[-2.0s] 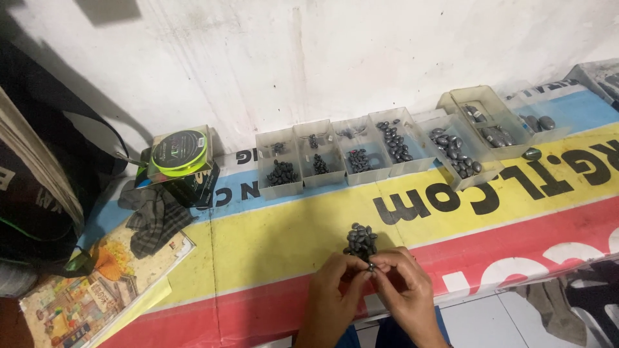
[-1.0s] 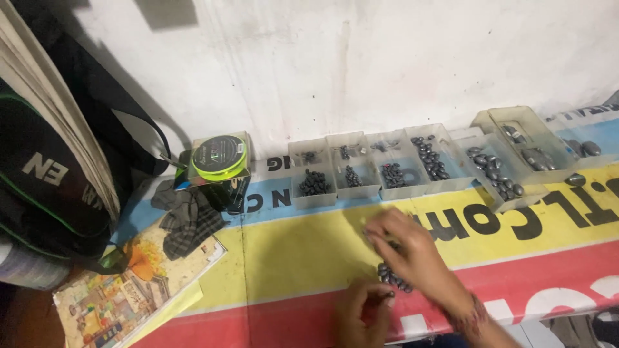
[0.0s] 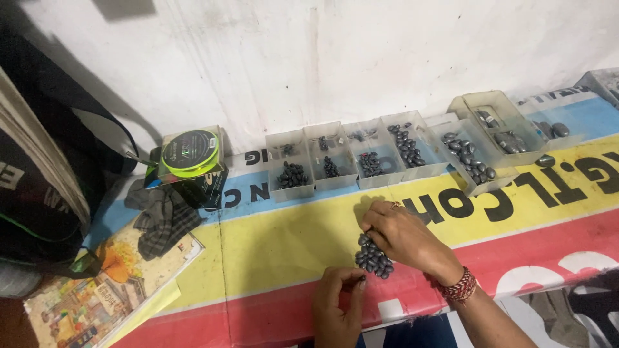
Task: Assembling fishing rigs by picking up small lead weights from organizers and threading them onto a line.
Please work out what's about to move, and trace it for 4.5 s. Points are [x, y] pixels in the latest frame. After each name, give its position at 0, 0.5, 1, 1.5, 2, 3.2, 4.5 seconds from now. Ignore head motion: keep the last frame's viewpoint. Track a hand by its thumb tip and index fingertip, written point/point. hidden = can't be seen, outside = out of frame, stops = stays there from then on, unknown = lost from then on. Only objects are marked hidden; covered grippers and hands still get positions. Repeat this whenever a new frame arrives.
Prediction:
small oval lead weight: [362, 278] [360, 276] [365, 276] [300, 173] hidden hidden hidden
small oval lead weight: [366, 233] [366, 275] [371, 276] [401, 262] [397, 267] [379, 270] hidden
left hand: [360, 281]/[362, 276] [357, 281]/[360, 276] [364, 280]/[364, 274] [299, 181]/[301, 174] [358, 261]/[362, 252] [363, 288]/[362, 284] [355, 282]/[354, 278]
right hand: [368, 230]/[367, 231] [371, 277]/[363, 271] [376, 280]/[370, 274] [403, 270]/[403, 258] [399, 274]/[399, 265] [381, 275]/[377, 266] [364, 235]/[365, 238]

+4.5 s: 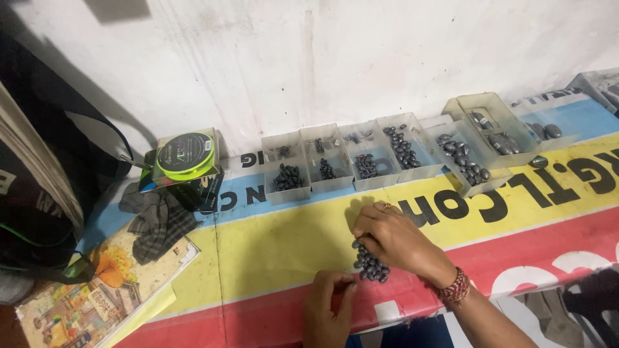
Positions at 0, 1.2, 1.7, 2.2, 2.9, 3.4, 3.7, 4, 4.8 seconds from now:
small oval lead weight: [356, 244] [370, 276] [384, 268] [383, 270] [366, 277] [308, 175] hidden hidden hidden
small oval lead weight: hidden hidden hidden hidden hidden hidden hidden [372, 234] [359, 282]
left hand: [352, 284]/[351, 281] [352, 276]/[353, 272] [323, 214]/[328, 206] [351, 255]/[358, 251] [358, 288]/[361, 282] [352, 291]/[357, 283] [346, 286]/[351, 278] [350, 286]/[353, 279] [352, 289]/[352, 281]
right hand: [361, 238]/[362, 241] [376, 278]/[374, 271] [387, 273]/[384, 264] [384, 274]/[382, 265] [370, 281]/[368, 276] [312, 178]/[310, 179] [352, 212]/[351, 212] [378, 236]/[369, 227] [364, 285]/[358, 278]

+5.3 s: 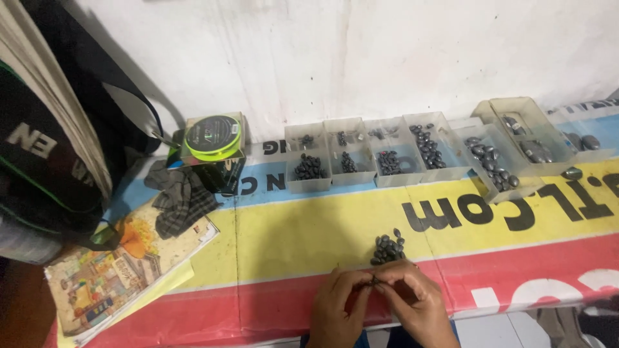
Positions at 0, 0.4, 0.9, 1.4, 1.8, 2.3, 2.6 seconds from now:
small oval lead weight: [369, 281] [330, 233] hidden hidden hidden hidden hidden
small oval lead weight: [375, 280] [387, 276] [403, 274] [401, 276] [401, 272] [396, 273] [393, 275]
small oval lead weight: hidden hidden hidden hidden [390, 266] [391, 274] [383, 284]
left hand: [367, 285]/[370, 280] [330, 237]/[336, 229] [346, 209]/[349, 208] [374, 248]/[380, 241] [386, 267]/[388, 260] [387, 280]/[391, 270] [382, 288]/[381, 284]
right hand: [379, 286]/[377, 280] [388, 280]/[390, 275] [404, 277]/[409, 272] [402, 278]/[407, 274] [402, 277]/[406, 271] [398, 278]/[398, 270] [395, 279]/[396, 272]

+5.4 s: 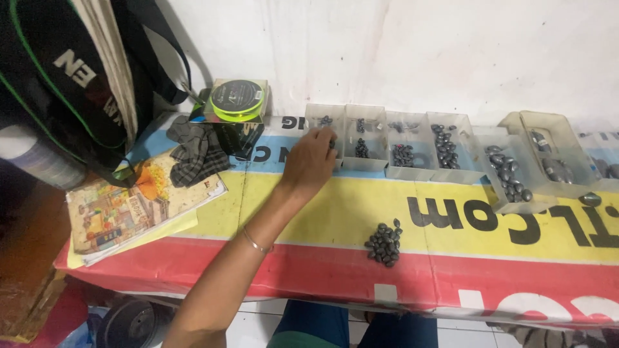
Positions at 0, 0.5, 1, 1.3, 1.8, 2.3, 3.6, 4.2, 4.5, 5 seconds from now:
small oval lead weight: hidden hidden hidden [364, 249] [361, 248] [361, 248] [328, 142] hidden hidden hidden
small oval lead weight: hidden hidden hidden [348, 221] [348, 221] [348, 221] [348, 221] [362, 234] [369, 241] [383, 252]
small oval lead weight: hidden hidden hidden hidden hidden hidden [400, 243] [399, 246] [392, 250] [387, 254]
left hand: [334, 157]/[335, 150] [365, 247]/[368, 241] [366, 247]/[365, 241] [363, 253]/[360, 249] [358, 254]/[359, 248] [358, 252]/[359, 247] [325, 145]/[325, 146] [352, 227]/[354, 225] [361, 246]/[369, 238] [382, 258]/[382, 245]

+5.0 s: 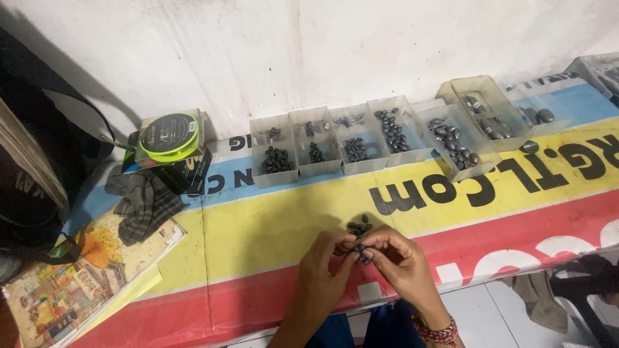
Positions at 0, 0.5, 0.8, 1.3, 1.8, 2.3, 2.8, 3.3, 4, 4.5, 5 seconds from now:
small oval lead weight: [356, 248] [328, 220] [285, 157] hidden hidden hidden hidden hidden hidden hidden hidden
small oval lead weight: [362, 247] [365, 245] [374, 237] [373, 235] [366, 246] [364, 247] [367, 244] [385, 228] [367, 244] [362, 247] [371, 242]
small oval lead weight: hidden hidden hidden hidden [360, 246] [358, 246] [316, 201] hidden hidden hidden hidden
left hand: [358, 253]/[354, 241] [326, 221]/[329, 218] [285, 163]/[290, 159] [344, 243]/[344, 240] [357, 252]/[358, 244] [353, 250]/[359, 239] [315, 203]/[317, 199] [344, 215]/[349, 215] [358, 248]/[361, 241] [354, 250]/[358, 244] [353, 250]/[349, 244]
right hand: [366, 251]/[361, 244] [367, 250]/[364, 242] [375, 242]/[374, 233] [375, 242]/[374, 234] [368, 250]/[366, 244] [367, 252]/[363, 246] [371, 249]/[369, 243] [387, 236]/[390, 226] [370, 249]/[368, 242] [364, 252]/[361, 246] [374, 249]/[371, 243]

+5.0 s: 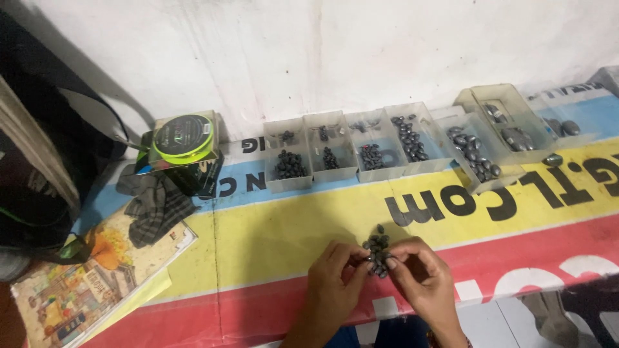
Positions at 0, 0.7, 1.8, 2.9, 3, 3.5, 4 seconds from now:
small oval lead weight: [387, 255] [399, 247] [382, 263] [388, 254] [389, 253] [404, 246] [391, 254]
small oval lead weight: hidden hidden [375, 262] [299, 182] [288, 166] hidden hidden
left hand: [368, 263]/[365, 256] [357, 240]/[355, 234] [373, 268]/[373, 261] [289, 187]/[301, 184] [282, 169]/[289, 172] [370, 237]/[374, 230] [371, 247]/[375, 246]
right hand: [390, 262]/[387, 256] [400, 252]/[401, 247] [383, 266]/[381, 263] [392, 260]/[390, 254] [393, 259]/[391, 254] [407, 252]/[408, 247] [396, 259]/[395, 252]

